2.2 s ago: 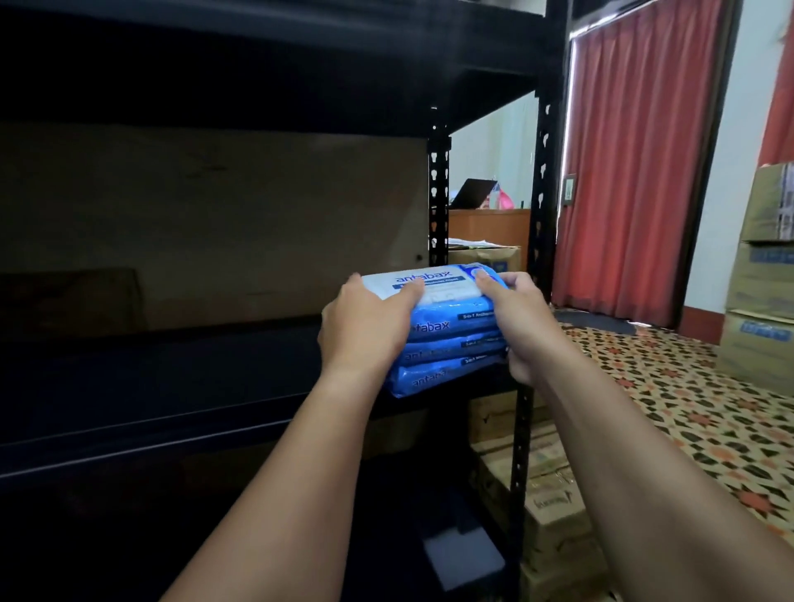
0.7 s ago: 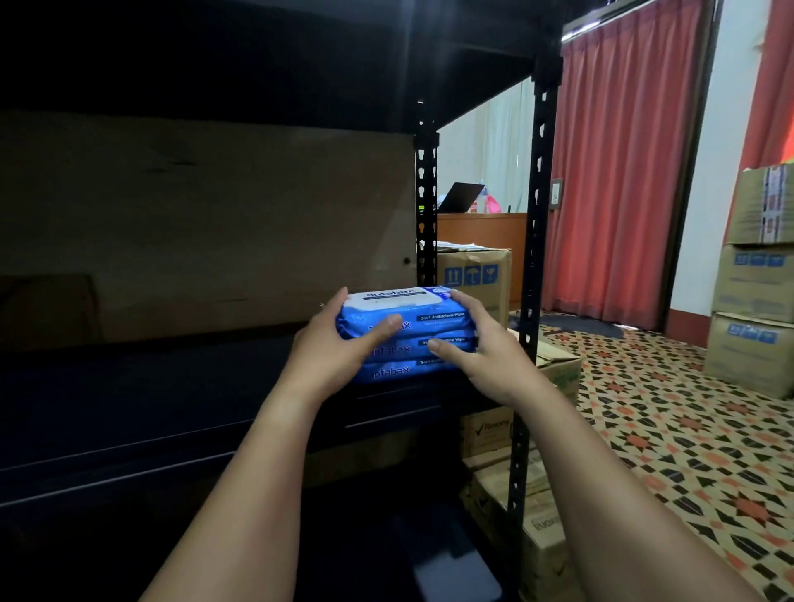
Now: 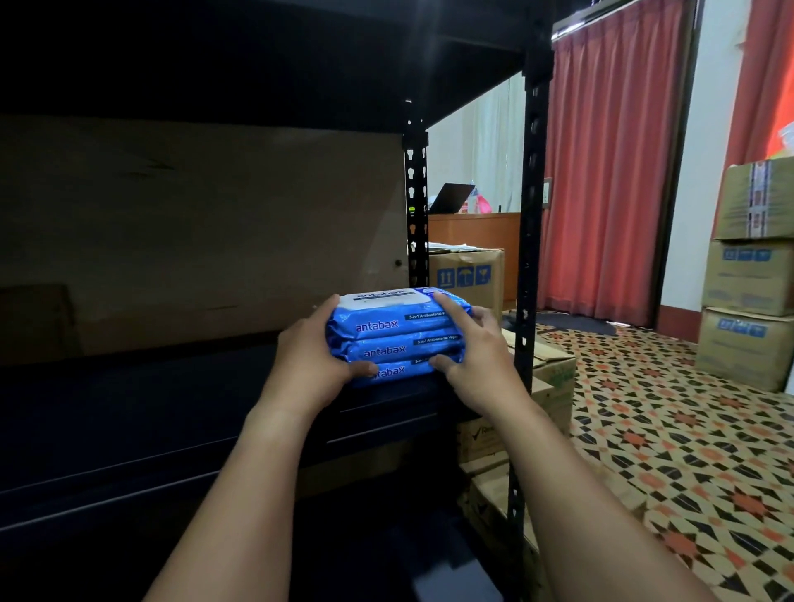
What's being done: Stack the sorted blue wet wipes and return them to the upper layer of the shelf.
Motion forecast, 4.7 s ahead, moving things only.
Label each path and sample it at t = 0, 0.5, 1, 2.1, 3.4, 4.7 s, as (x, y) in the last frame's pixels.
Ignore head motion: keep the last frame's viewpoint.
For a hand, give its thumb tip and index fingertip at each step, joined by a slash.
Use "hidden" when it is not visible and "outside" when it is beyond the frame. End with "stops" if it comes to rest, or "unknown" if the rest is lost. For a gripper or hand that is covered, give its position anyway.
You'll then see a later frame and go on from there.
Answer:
stack of blue Antabax wipe packs: (397, 348) (392, 336) (393, 339) hidden (382, 337) (387, 337)
pair of blue Antabax wipe packs: hidden hidden hidden outside (239, 399) (270, 356)
single blue Antabax wipe pack: (395, 312) (389, 304) (388, 305) hidden (362, 307) (386, 303)
left hand: (378, 374)/(340, 300) (378, 359)/(336, 291) (363, 366)/(354, 327) outside (201, 337)/(154, 403) (271, 378)/(248, 327)
right hand: (436, 355)/(437, 290) (430, 342)/(437, 280) (424, 377)/(440, 319) outside (254, 388)/(323, 324) (392, 359)/(409, 290)

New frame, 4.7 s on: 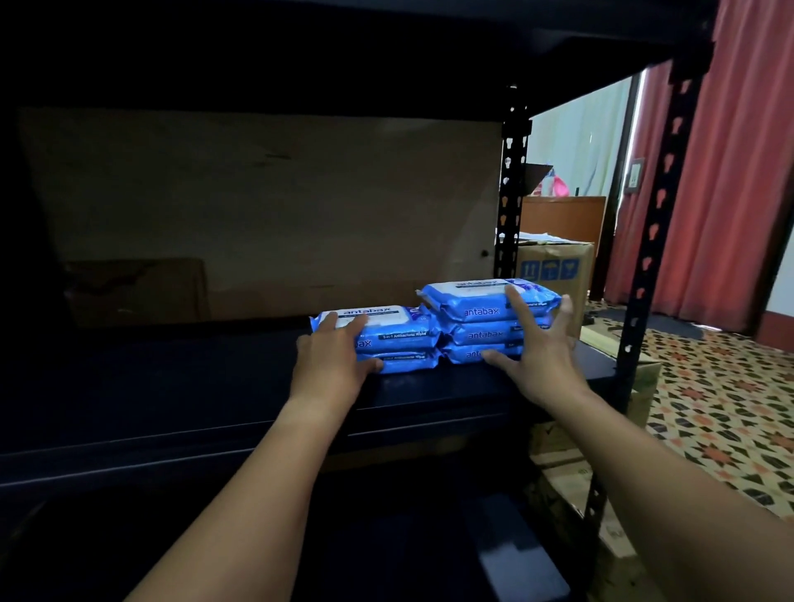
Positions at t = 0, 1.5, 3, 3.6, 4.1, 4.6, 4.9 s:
stack of blue Antabax wipe packs: (486, 330) (476, 295) (465, 303) (477, 300) (475, 300) (473, 300) (486, 300)
pair of blue Antabax wipe packs: (378, 339) (408, 301) (399, 305) (405, 305) (407, 304) (407, 304) (395, 303)
single blue Antabax wipe pack: (488, 298) (475, 272) (439, 265) (437, 275) stops
left hand: (381, 359)/(361, 310) (409, 317)/(393, 284) (421, 262)/(414, 250) (419, 294)/(373, 271) (418, 302)/(385, 281) (422, 296)/(379, 275) (435, 297)/(408, 263)
right hand: (490, 352)/(513, 287) (477, 310)/(490, 266) (468, 272)/(472, 255) (474, 312)/(502, 277) (468, 303)/(498, 275) (463, 303)/(501, 268) (473, 325)/(502, 283)

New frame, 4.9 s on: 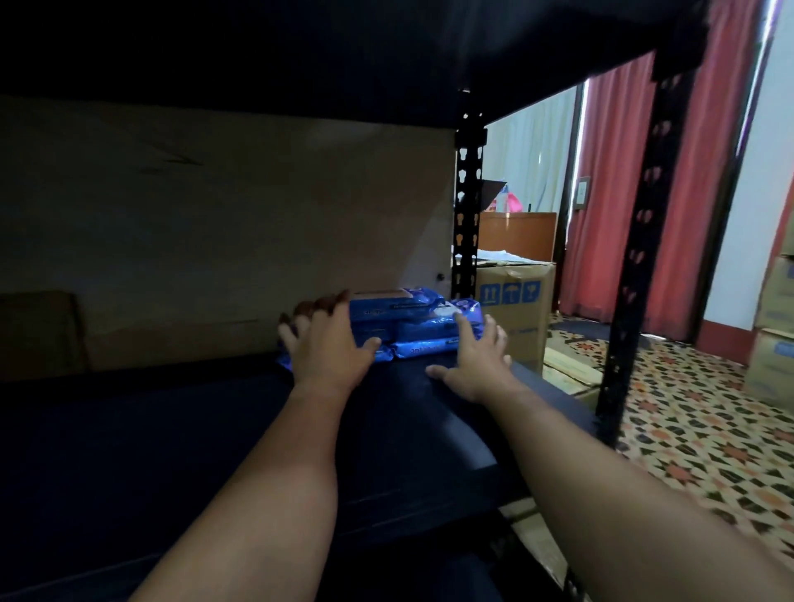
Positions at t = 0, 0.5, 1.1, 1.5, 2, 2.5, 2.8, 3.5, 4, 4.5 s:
small white-blue wipes stack: hidden outside outside outside outside outside hidden (226, 458) (243, 472) (209, 491)
small white-blue wipes stack: hidden outside outside outside outside outside outside (315, 464) (322, 470) (298, 479)
left hand: (380, 335)/(347, 294) outside outside outside outside outside outside (240, 365)/(201, 361) (249, 406)/(217, 419) (256, 505)/(276, 441)
right hand: (427, 366)/(460, 313) outside/(499, 571) outside outside outside outside outside (329, 377)/(354, 363) (332, 400)/(340, 418) (310, 504)/(294, 439)

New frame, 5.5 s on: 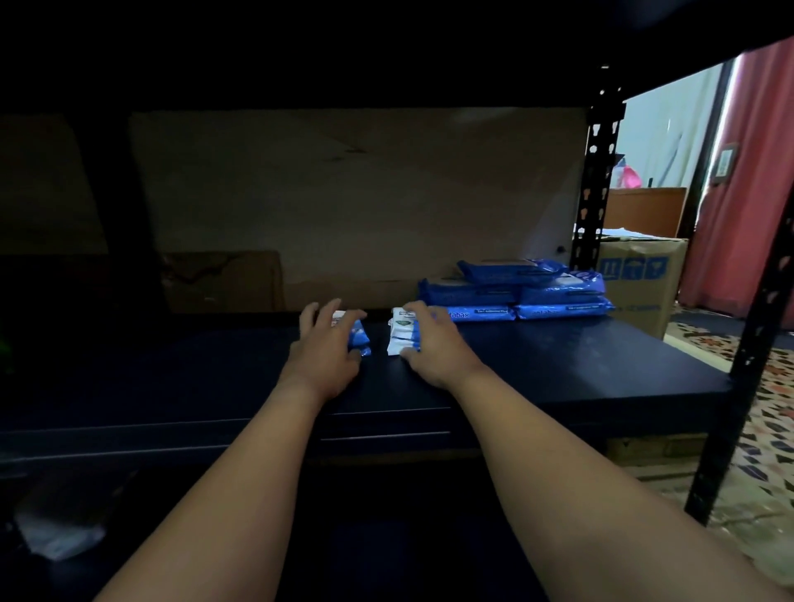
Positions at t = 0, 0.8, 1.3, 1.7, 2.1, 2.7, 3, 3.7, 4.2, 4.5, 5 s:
small white-blue wipes stack: outside outside outside outside outside (551, 496) (515, 363) (481, 359) (471, 331) (444, 323) (439, 323)
small white-blue wipes stack: outside outside outside outside outside (633, 512) (603, 357) (558, 356) (517, 328) (495, 324) (491, 326)
left hand: (352, 351)/(362, 314) outside outside outside outside (574, 521)/(559, 440) (540, 366)/(485, 283) (518, 388)/(504, 354) (487, 344)/(489, 329) (467, 338)/(465, 315) (469, 343)/(460, 323)
right hand: (407, 353)/(403, 315) outside outside outside outside (621, 530)/(605, 448) (580, 364)/(624, 278) (534, 381)/(543, 344) (520, 352)/(513, 324) (499, 347)/(492, 321) (496, 349)/(486, 322)

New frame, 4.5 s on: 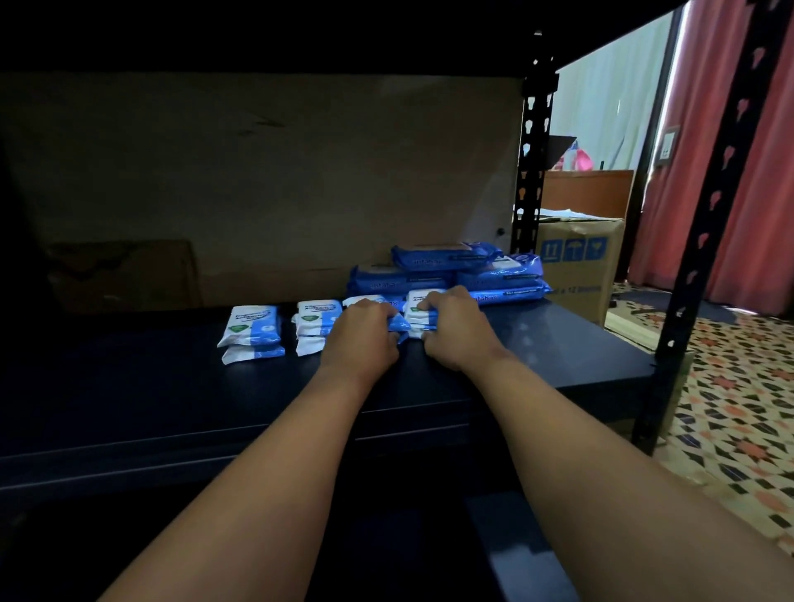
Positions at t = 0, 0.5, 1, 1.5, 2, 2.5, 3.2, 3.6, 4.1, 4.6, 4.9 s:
small white-blue wipes stack: outside outside outside outside outside outside outside outside (603, 546) (550, 320) (529, 329)
small white-blue wipes stack: outside outside outside outside outside outside outside outside (672, 543) (624, 298) (580, 330)
left hand: (392, 330)/(391, 305) (392, 336)/(384, 314) (389, 334)/(384, 313) (389, 331)/(386, 307) (486, 453)/(489, 411) outside outside outside (602, 545)/(536, 447) (552, 308)/(488, 251) (522, 301)/(493, 299)
right hand: (429, 338)/(422, 310) (422, 341)/(413, 312) (422, 340)/(417, 309) (427, 339)/(424, 298) (510, 437)/(519, 396) outside outside outside (658, 561)/(692, 450) (634, 306)/(669, 221) (582, 308)/(580, 315)

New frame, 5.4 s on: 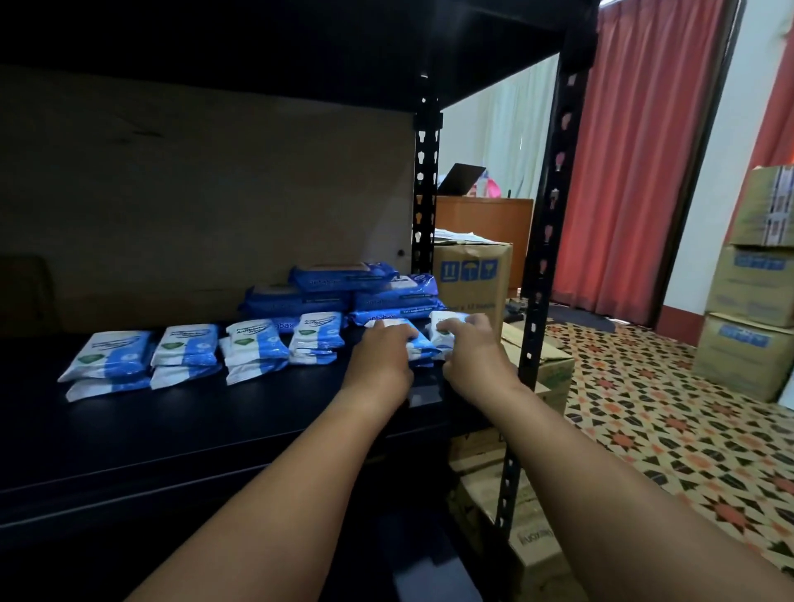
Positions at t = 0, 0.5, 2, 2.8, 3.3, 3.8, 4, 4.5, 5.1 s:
small white-blue wipes stack: (403, 339) (389, 322) stops
small white-blue wipes stack: outside outside outside outside outside outside (426, 488) (397, 382) (404, 370)
small white-blue wipes stack: outside outside outside outside outside outside (478, 510) (451, 372) (455, 362)
left hand: (396, 361)/(417, 327) (417, 343)/(409, 317) outside outside outside outside/(451, 513) (436, 569)/(419, 396) (401, 413)/(381, 328) (410, 386)/(394, 330)
right hand: (450, 359)/(441, 325) (438, 340)/(436, 314) outside outside outside outside/(488, 511) (448, 566)/(463, 392) (442, 413)/(451, 346) (444, 384)/(450, 331)

